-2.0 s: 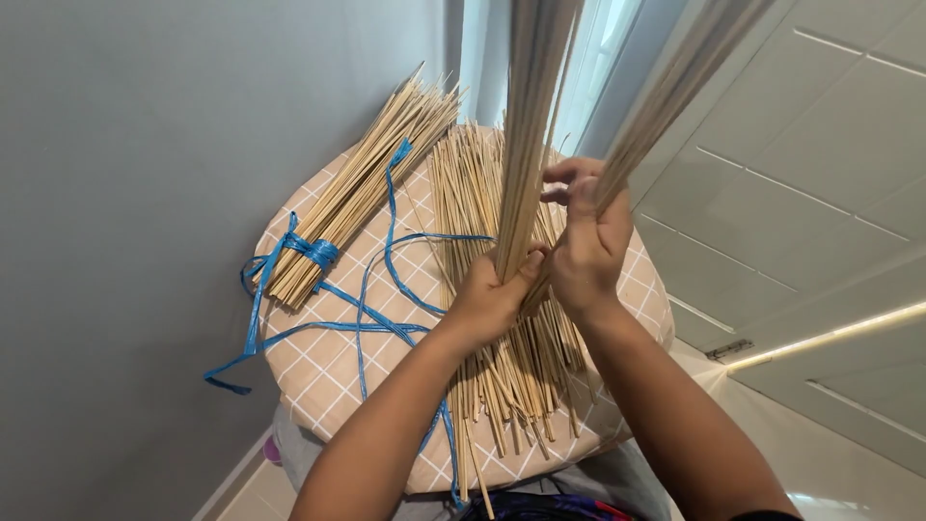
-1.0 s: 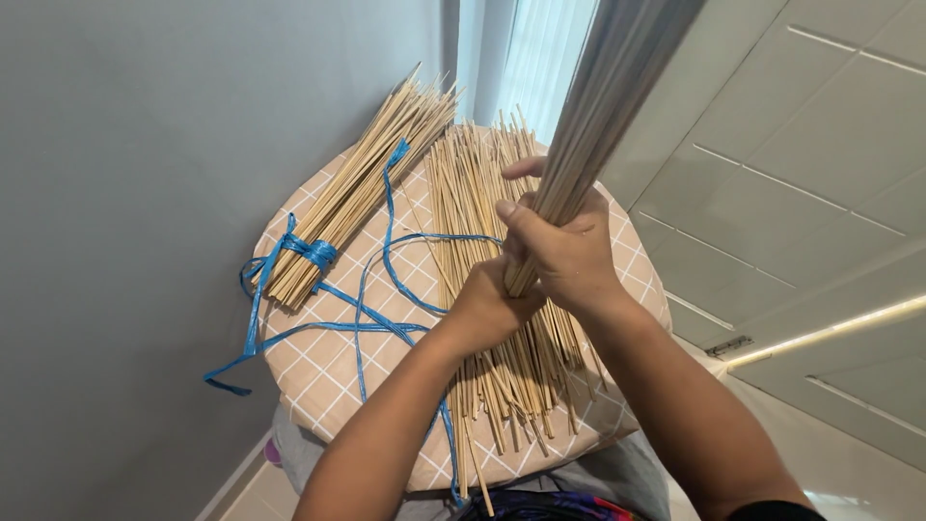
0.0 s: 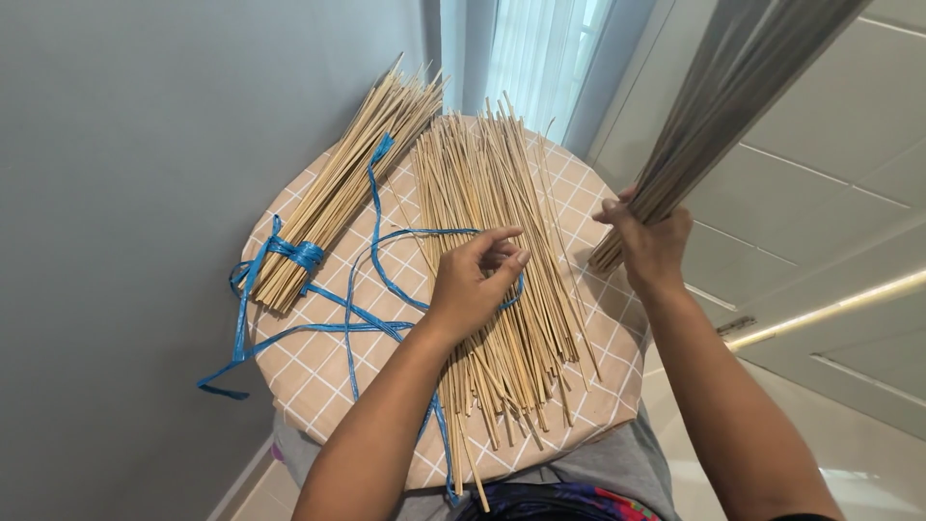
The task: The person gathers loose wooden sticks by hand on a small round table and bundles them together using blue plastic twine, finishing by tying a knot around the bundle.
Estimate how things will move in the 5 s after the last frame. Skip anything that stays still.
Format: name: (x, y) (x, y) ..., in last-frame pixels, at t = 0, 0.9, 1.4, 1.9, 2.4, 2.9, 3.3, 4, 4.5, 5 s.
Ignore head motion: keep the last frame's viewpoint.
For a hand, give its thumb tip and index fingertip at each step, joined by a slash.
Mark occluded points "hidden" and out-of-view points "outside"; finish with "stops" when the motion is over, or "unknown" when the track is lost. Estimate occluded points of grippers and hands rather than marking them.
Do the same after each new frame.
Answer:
bunch of wooden sticks: (709, 130) (743, 139) (728, 127) (735, 114) (724, 120) (719, 122) (721, 112) (621, 127) (611, 118) (628, 116)
left hand: (526, 256)/(521, 234) (527, 260)/(524, 244) (537, 262)/(536, 240) (561, 307)/(575, 248) (549, 284)/(553, 257) (549, 284)/(553, 260) (549, 284)/(553, 260) (566, 323)/(551, 242) (540, 302)/(546, 277) (569, 317)/(564, 296)
right hand: (603, 198)/(613, 198) (633, 192)/(644, 184) (633, 177)/(642, 158) (634, 165)/(643, 154) (622, 182)/(639, 168) (617, 181)/(632, 173) (616, 177)/(613, 183) (512, 224)/(517, 232) (504, 254)/(511, 219) (533, 184)/(535, 166)

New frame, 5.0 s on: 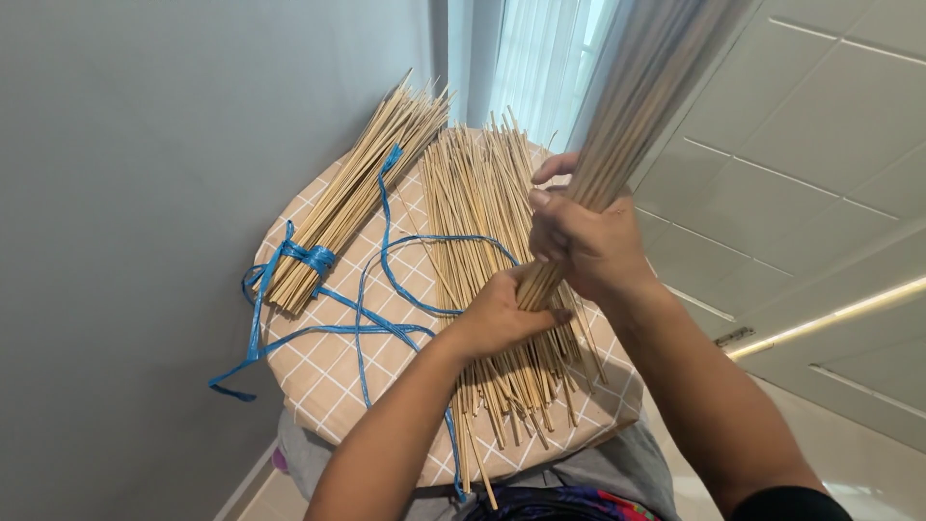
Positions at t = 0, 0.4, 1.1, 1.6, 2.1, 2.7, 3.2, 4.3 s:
bunch of wooden sticks: (619, 130) (736, 111) (713, 139) (676, 147) (590, 137) (494, 147) (509, 150) (461, 142)
blue plastic twine: (422, 237) (422, 237) (422, 237) (422, 237) (422, 237) (422, 237) (422, 237) (390, 227)
left hand: (565, 322)/(561, 302) (516, 251)/(520, 218) (532, 264)/(530, 244) (577, 303)/(536, 214) (561, 316)/(565, 261) (520, 274)/(512, 265) (505, 279)/(513, 267) (475, 257)/(480, 239)
right hand: (530, 193)/(532, 176) (640, 137)/(646, 137) (615, 184)/(613, 181) (579, 198)/(570, 185) (490, 234)/(520, 164) (493, 233)/(517, 172) (552, 177)/(500, 170) (409, 241)/(405, 230)

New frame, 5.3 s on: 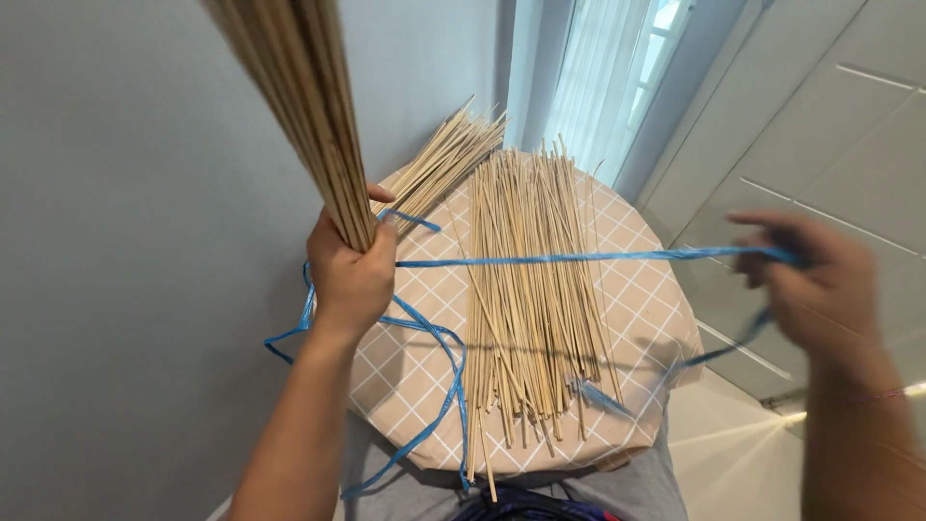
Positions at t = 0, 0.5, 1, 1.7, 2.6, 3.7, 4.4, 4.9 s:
bunch of wooden sticks: (321, 137) (292, 151) (340, 150) (533, 185) (521, 186) (517, 186) (511, 183) (504, 190)
blue plastic twine: (608, 256) (625, 314) (633, 340) (591, 387) (588, 396) (594, 347) (671, 406) (663, 419)
left hand: (383, 224)/(388, 206) (390, 226)/(381, 199) (422, 243)/(420, 211) (590, 320)/(601, 307) (586, 337)/(585, 330) (593, 284)/(594, 298) (595, 303)/(600, 329) (611, 300)/(590, 307)

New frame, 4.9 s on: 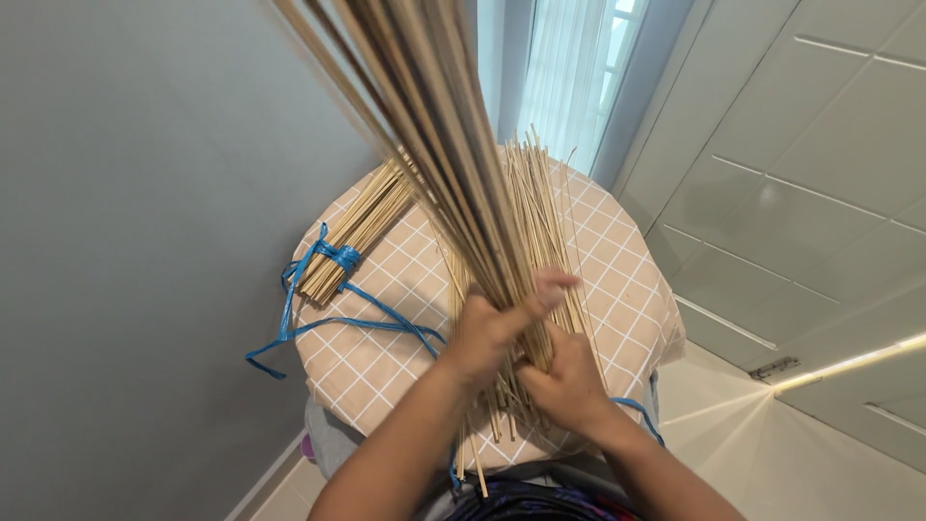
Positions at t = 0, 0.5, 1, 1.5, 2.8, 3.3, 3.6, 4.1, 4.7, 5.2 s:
bunch of wooden sticks: (460, 188) (392, 186) (377, 187) (400, 180) (407, 320) (417, 328) (422, 324) (424, 300) (382, 321) (403, 336)
blue plastic twine: (631, 404) (629, 401) (630, 395) (635, 395) (622, 298) (527, 296) (549, 310) (538, 292) (538, 298) (565, 336)
left hand: (566, 291)/(550, 299) (497, 249)/(505, 241) (485, 267)/(486, 256) (473, 272)/(379, 231) (522, 351)/(497, 319) (555, 373)/(502, 313) (547, 330)/(534, 308) (533, 290)/(507, 278) (513, 295)/(490, 280) (544, 354)/(545, 313)
right hand: (517, 356)/(525, 357) (499, 373)/(507, 359) (481, 380)/(502, 364) (519, 354)/(517, 353) (600, 254)/(593, 178) (511, 252)/(482, 140) (515, 229)/(507, 105) (583, 277)/(572, 228) (589, 308)/(571, 304) (557, 284)/(556, 298)

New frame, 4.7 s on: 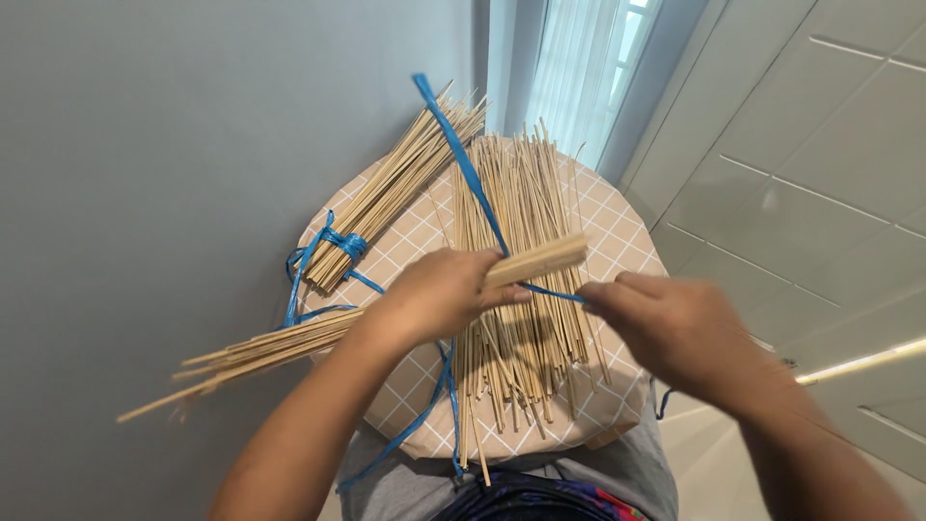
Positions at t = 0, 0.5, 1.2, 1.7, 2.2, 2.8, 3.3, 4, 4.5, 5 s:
bunch of wooden sticks: (391, 311) (412, 327) (350, 309) (405, 318) (406, 322) (358, 332) (358, 340) (395, 347) (407, 329) (411, 320)
blue plastic twine: (550, 292) (576, 331) (531, 268) (580, 340) (560, 294) (528, 293) (552, 326) (579, 337) (559, 294) (547, 285)
left hand: (525, 289)/(501, 273) (554, 349)/(557, 308) (507, 282)/(499, 266) (543, 332)/(534, 326) (541, 312)/(537, 284) (515, 305)/(536, 254) (524, 322)/(550, 285) (534, 334)/(572, 290) (532, 310)/(556, 247) (528, 312)/(538, 266)
right hand: (600, 305)/(582, 300) (571, 279)/(569, 294) (571, 311)/(566, 315) (570, 302)/(568, 314) (554, 298)/(545, 306) (566, 350)/(552, 338) (625, 300)/(610, 302) (561, 300)/(566, 315) (551, 311)/(539, 311) (553, 318)/(557, 312)

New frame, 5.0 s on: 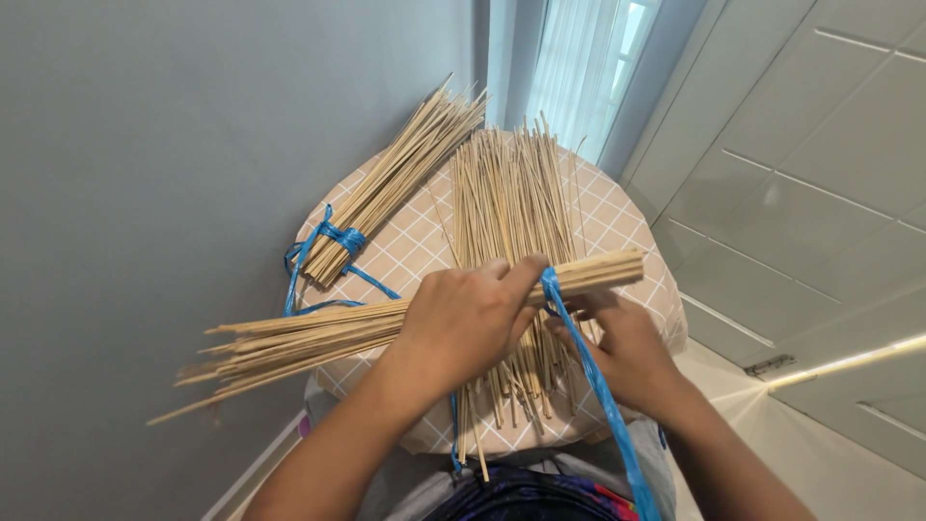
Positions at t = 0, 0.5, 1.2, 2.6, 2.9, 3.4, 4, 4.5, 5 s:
bunch of wooden sticks: (412, 318) (405, 330) (423, 325) (425, 342) (363, 328) (384, 346) (366, 336) (360, 316) (382, 313)
blue plastic twine: (550, 284) (551, 285) (547, 270) (581, 318) (519, 249) (596, 359) (508, 254) (556, 327) (529, 250)
left hand: (531, 311)/(541, 264) (531, 316)/(536, 274) (538, 297)/(534, 263) (542, 323)/(569, 280) (490, 271)/(499, 239) (563, 347)/(582, 322) (490, 271)/(498, 234) (524, 322)/(535, 299) (496, 266)/(491, 249)
right hand: (555, 317)/(559, 311) (573, 316)/(569, 311) (565, 329)/(624, 265) (575, 310)/(556, 327) (548, 336)/(542, 331) (604, 297)/(603, 304) (566, 339)/(557, 325) (625, 279)/(614, 283) (542, 314)/(533, 308)

